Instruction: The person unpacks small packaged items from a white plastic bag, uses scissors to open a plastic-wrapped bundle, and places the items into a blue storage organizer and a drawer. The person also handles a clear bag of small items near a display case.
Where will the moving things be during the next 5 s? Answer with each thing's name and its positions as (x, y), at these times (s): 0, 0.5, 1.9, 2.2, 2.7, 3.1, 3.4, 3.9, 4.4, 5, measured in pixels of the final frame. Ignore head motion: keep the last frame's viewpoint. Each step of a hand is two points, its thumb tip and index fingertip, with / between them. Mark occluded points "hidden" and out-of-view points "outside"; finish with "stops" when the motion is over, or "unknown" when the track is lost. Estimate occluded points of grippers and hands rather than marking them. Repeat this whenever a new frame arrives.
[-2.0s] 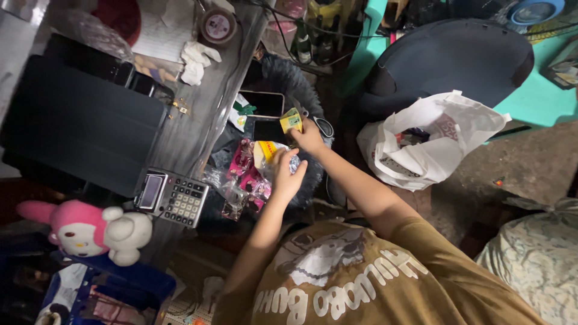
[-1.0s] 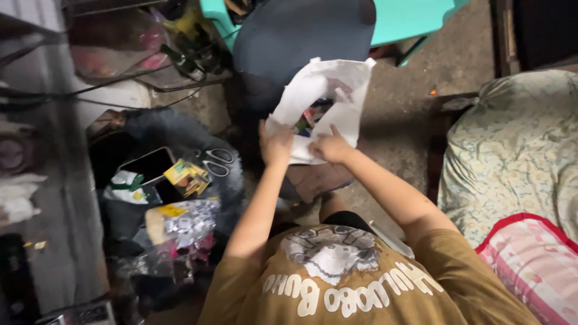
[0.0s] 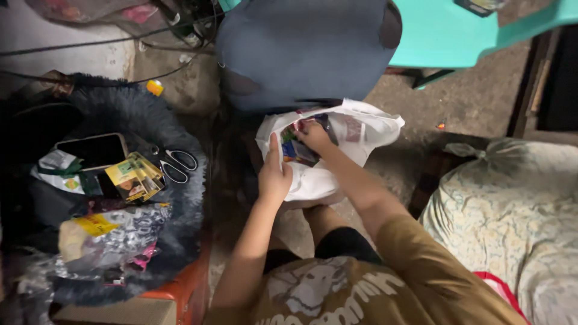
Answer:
white plastic bag: (323, 149) (320, 142) (318, 147) (319, 143) (314, 146) (314, 146) (313, 147) (325, 173) (320, 164) (320, 164)
yellow cigarette pack with white emblem: hidden hidden hidden hidden hidden hidden hidden hidden (304, 201) (242, 228)
red cigarette pack with white end: hidden hidden (278, 167) (276, 160) (263, 159) (261, 160) (259, 163) (279, 185) (226, 196) (123, 252)
red cigarette pack: hidden hidden (278, 156) (276, 150) (263, 149) (261, 149) (259, 153) (281, 175) (231, 182) (119, 230)
red and white cigarette pack: hidden hidden hidden hidden hidden hidden hidden hidden (320, 179) (211, 198)
left hand: (286, 165)/(271, 134) (278, 165)/(262, 137) (293, 173)/(279, 155) (293, 165)/(277, 148) (280, 162)/(265, 146) (278, 164)/(261, 146) (276, 166)/(259, 150) (293, 191)/(282, 174) (249, 203)/(231, 178) (152, 264)/(116, 220)
right hand: (295, 133)/(301, 124) (297, 138)/(306, 117) (319, 148)/(317, 141) (304, 139)/(300, 135) (308, 134)/(313, 129) (303, 126)/(309, 121) (290, 131)/(297, 124) (322, 202)/(323, 193) (302, 213)/(310, 198) (240, 216)/(236, 196)

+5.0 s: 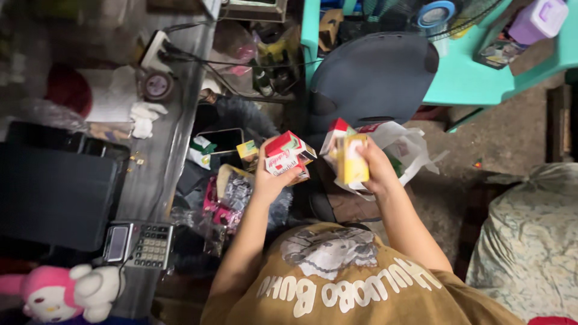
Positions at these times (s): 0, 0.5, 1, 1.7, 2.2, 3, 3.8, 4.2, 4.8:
yellow cigarette pack with white emblem: (355, 161) (321, 160) (341, 187) (328, 194) (319, 198) (321, 197) (307, 195) (294, 195) (294, 183)
red cigarette pack with white end: (283, 162) (293, 203) (274, 187) (268, 190) (275, 201) (285, 189) (271, 192) (253, 177) (253, 180)
red cigarette pack: (284, 144) (298, 196) (276, 175) (272, 191) (276, 191) (288, 179) (282, 190) (269, 194) (271, 189)
red and white cigarette pack: (335, 137) (304, 173) (286, 162) (294, 187) (305, 171) (296, 167) (285, 175) (273, 180) (277, 180)
clear bag of blue-white candies: (235, 187) (235, 187) (235, 187) (235, 187) (235, 187) (235, 187) (235, 181) (224, 173) (224, 173)
left hand: (301, 171)/(282, 139) (299, 214)/(300, 185) (259, 184)/(270, 163) (255, 178)/(278, 171) (287, 207)/(278, 180) (296, 204)/(287, 159) (277, 195)/(262, 182) (261, 178)/(247, 168) (259, 187)/(253, 177)
right hand: (358, 146)/(350, 139) (321, 149)/(305, 167) (339, 159)/(326, 172) (300, 193)/(296, 174) (311, 181)/(317, 164) (306, 199)/(316, 174) (290, 179)/(288, 178) (274, 182)/(279, 183) (293, 173)/(290, 165)

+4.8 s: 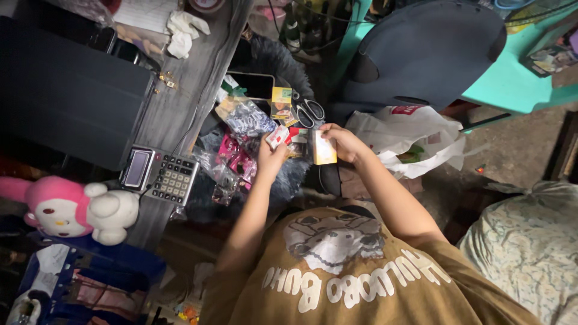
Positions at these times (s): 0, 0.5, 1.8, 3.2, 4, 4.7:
white plastic bag: (406, 141) (406, 141) (408, 138) (394, 140) (385, 151) (378, 151)
yellow cigarette pack with white emblem: (324, 147) (306, 140) (296, 140) stops
red cigarette pack with white end: (277, 136) (274, 151) (280, 164) stops
left hand: (284, 144)/(278, 132) (278, 157)/(266, 147) (394, 155)/(389, 150) (371, 161)/(372, 132) (389, 175)/(386, 164) (367, 183)/(365, 178)
right hand: (323, 137)/(321, 128) (311, 133)/(316, 126) (410, 155)/(407, 151) (359, 164)/(351, 162) (389, 143)/(384, 137) (381, 151)/(374, 147)

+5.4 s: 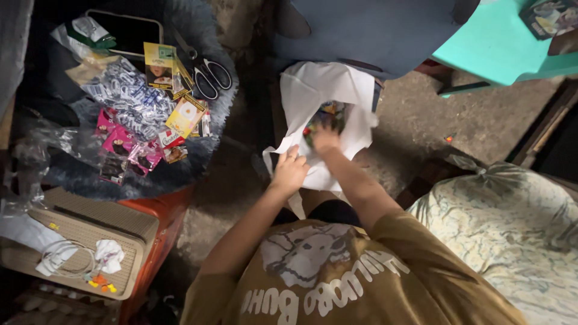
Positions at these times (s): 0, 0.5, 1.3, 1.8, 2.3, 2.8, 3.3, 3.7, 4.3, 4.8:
yellow cigarette pack with warning photo: (160, 65) (160, 65) (160, 65) (160, 65) (169, 58) (100, 87) (98, 97) (143, 104) (205, 98) (217, 111)
yellow cigarette pack with white emblem: (185, 116) (185, 116) (185, 116) (185, 116) (185, 116) (185, 116) (185, 116) (185, 116) (185, 116) (169, 113)
left hand: (304, 170)/(304, 169) (306, 166)/(305, 165) (252, 162)/(242, 146) (163, 127)/(141, 112) (180, 71)/(144, 28) (124, 104)/(56, 68) (115, 118)/(43, 80) (153, 129)/(114, 92) (167, 121)/(151, 96) (201, 126)/(177, 83)
right hand: (312, 132)/(314, 123) (363, 121)/(367, 117) (280, 110)/(282, 105) (215, 101)/(203, 91) (216, 98)/(216, 86) (158, 75)/(151, 71) (112, 118)/(109, 91) (148, 113)/(149, 91) (210, 100)/(218, 83) (223, 116)/(231, 102)

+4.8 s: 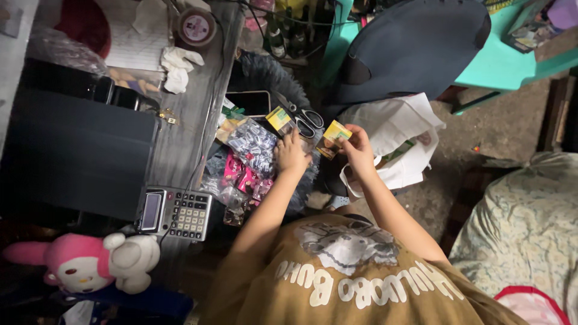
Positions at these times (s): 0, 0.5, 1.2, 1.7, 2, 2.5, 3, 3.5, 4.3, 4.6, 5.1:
yellow cigarette pack with warning photo: (334, 138) (327, 140) (326, 164) (322, 214) (296, 254) (250, 275) (258, 279) (269, 272) outside outside (230, 288)
yellow cigarette pack with white emblem: (298, 148) (293, 142) (321, 187) (319, 252) (306, 278) (258, 287) (260, 275) (273, 269) outside outside (240, 303)
beige perforated lid: (217, 313) (217, 313) (217, 313) (217, 313) (217, 313) (221, 316) (226, 296) (222, 300) outside outside outside
left hand: (312, 156)/(294, 127) (299, 153)/(282, 128) (317, 197)/(304, 184) (326, 251)/(308, 250) (310, 279)/(285, 279) outside outside outside outside outside (258, 309)/(254, 303)
right hand: (342, 139)/(346, 128) (334, 132)/(330, 128) (338, 196)/(330, 177) (337, 221)/(327, 224) (308, 251)/(296, 253) (254, 286)/(244, 265) (252, 272)/(251, 270) (264, 267)/(265, 265) outside outside (237, 300)/(230, 283)

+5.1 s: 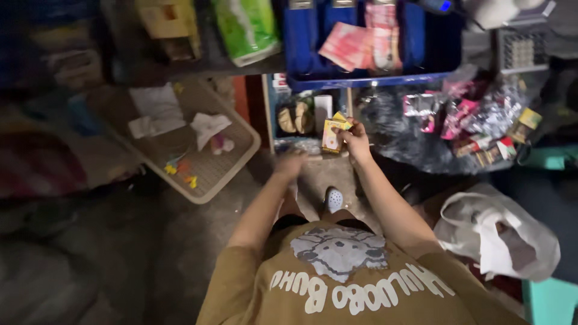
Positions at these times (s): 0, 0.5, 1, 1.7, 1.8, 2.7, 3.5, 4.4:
yellow cigarette pack with warning photo: (340, 122) (344, 132) (372, 141) (371, 130) (369, 128) (324, 109) hidden hidden
yellow cigarette pack with white emblem: (333, 135) (338, 145) (360, 153) (360, 145) (359, 143) (301, 129) (284, 134) (286, 133)
beige storage bin with blue lining: (305, 117) (302, 128) (301, 137) stops
left hand: (304, 158)/(306, 153) (298, 178)/(300, 174) (302, 111)/(294, 115) (307, 134)/(305, 128) (311, 132)/(309, 125) (310, 140)/(292, 123) (299, 144)/(278, 131) (300, 143)/(283, 135)
right hand: (336, 131)/(345, 120) (343, 140)/(350, 130) (368, 151)/(377, 140) (367, 142)/(376, 129) (364, 141)/(375, 126) (326, 113)/(330, 108) (314, 108)/(315, 104) (329, 82)/(316, 79)

